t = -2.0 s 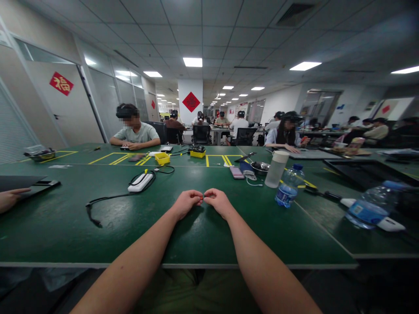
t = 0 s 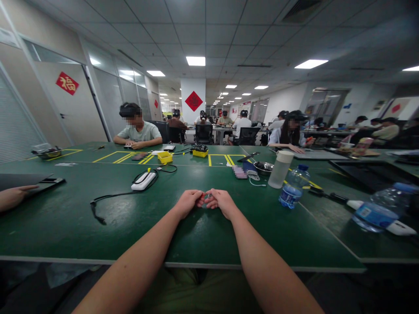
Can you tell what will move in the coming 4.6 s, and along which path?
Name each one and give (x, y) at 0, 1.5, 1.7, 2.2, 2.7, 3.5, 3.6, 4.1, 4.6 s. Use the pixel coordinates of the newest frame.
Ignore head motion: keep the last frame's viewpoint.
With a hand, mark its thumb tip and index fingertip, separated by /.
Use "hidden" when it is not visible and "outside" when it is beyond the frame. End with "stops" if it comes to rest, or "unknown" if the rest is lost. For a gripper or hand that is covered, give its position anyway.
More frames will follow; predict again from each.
small red-orange piece: hidden (208, 197) (206, 198) (204, 212) (203, 228) (203, 228) (203, 228) hidden hidden
left hand: (204, 193)/(206, 198) (204, 200)/(207, 197) (204, 199)/(207, 197) (207, 202)/(208, 199) (207, 204)/(208, 202) (205, 200)/(206, 197) (205, 201)/(206, 197) (201, 198)/(203, 192) (205, 201)/(207, 197)
right hand: (210, 189)/(206, 194) (209, 195)/(208, 193) (208, 196)/(207, 193) (205, 197)/(207, 198) (228, 178)/(234, 171) (230, 179)/(230, 179) (226, 184)/(226, 186) (200, 231)/(200, 226) (212, 196)/(213, 199)

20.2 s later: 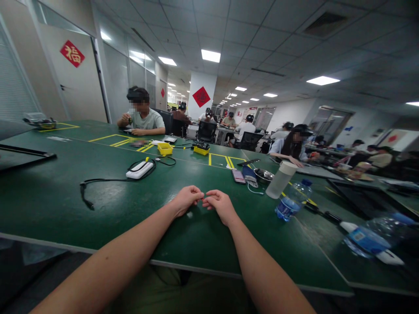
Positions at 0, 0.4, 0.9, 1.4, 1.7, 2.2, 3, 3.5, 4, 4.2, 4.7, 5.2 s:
small red-orange piece: hidden hidden hidden hidden hidden hidden hidden hidden (211, 207) (211, 206) (210, 201) (209, 197)
small silver metal part: (204, 194) (203, 193) (195, 193) hidden hidden hidden hidden hidden (211, 202) (208, 201) stops
left hand: (205, 195)/(202, 195) (204, 198)/(205, 191) (196, 192)/(197, 188) (198, 197)/(198, 197) (193, 196)/(192, 194) (146, 188)/(142, 189) (133, 184)/(129, 189) (170, 188)/(168, 193) (206, 202)/(210, 203) (205, 204)/(209, 199) (204, 203)/(207, 201) (204, 202)/(211, 199)
right hand: (207, 199)/(207, 195) (207, 199)/(207, 197) (207, 200)/(206, 197) (206, 201)/(205, 198) (206, 201)/(204, 199) (206, 203)/(204, 200) (205, 203)/(203, 201) (208, 199)/(206, 198) (218, 201)/(214, 199) (213, 204)/(208, 201) (210, 206)/(211, 206) (211, 201)/(209, 199)

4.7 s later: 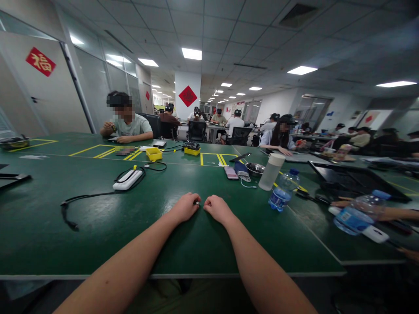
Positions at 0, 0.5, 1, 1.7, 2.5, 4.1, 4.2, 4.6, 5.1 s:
right hand: (205, 208)/(206, 208) (205, 203)/(202, 201) stops

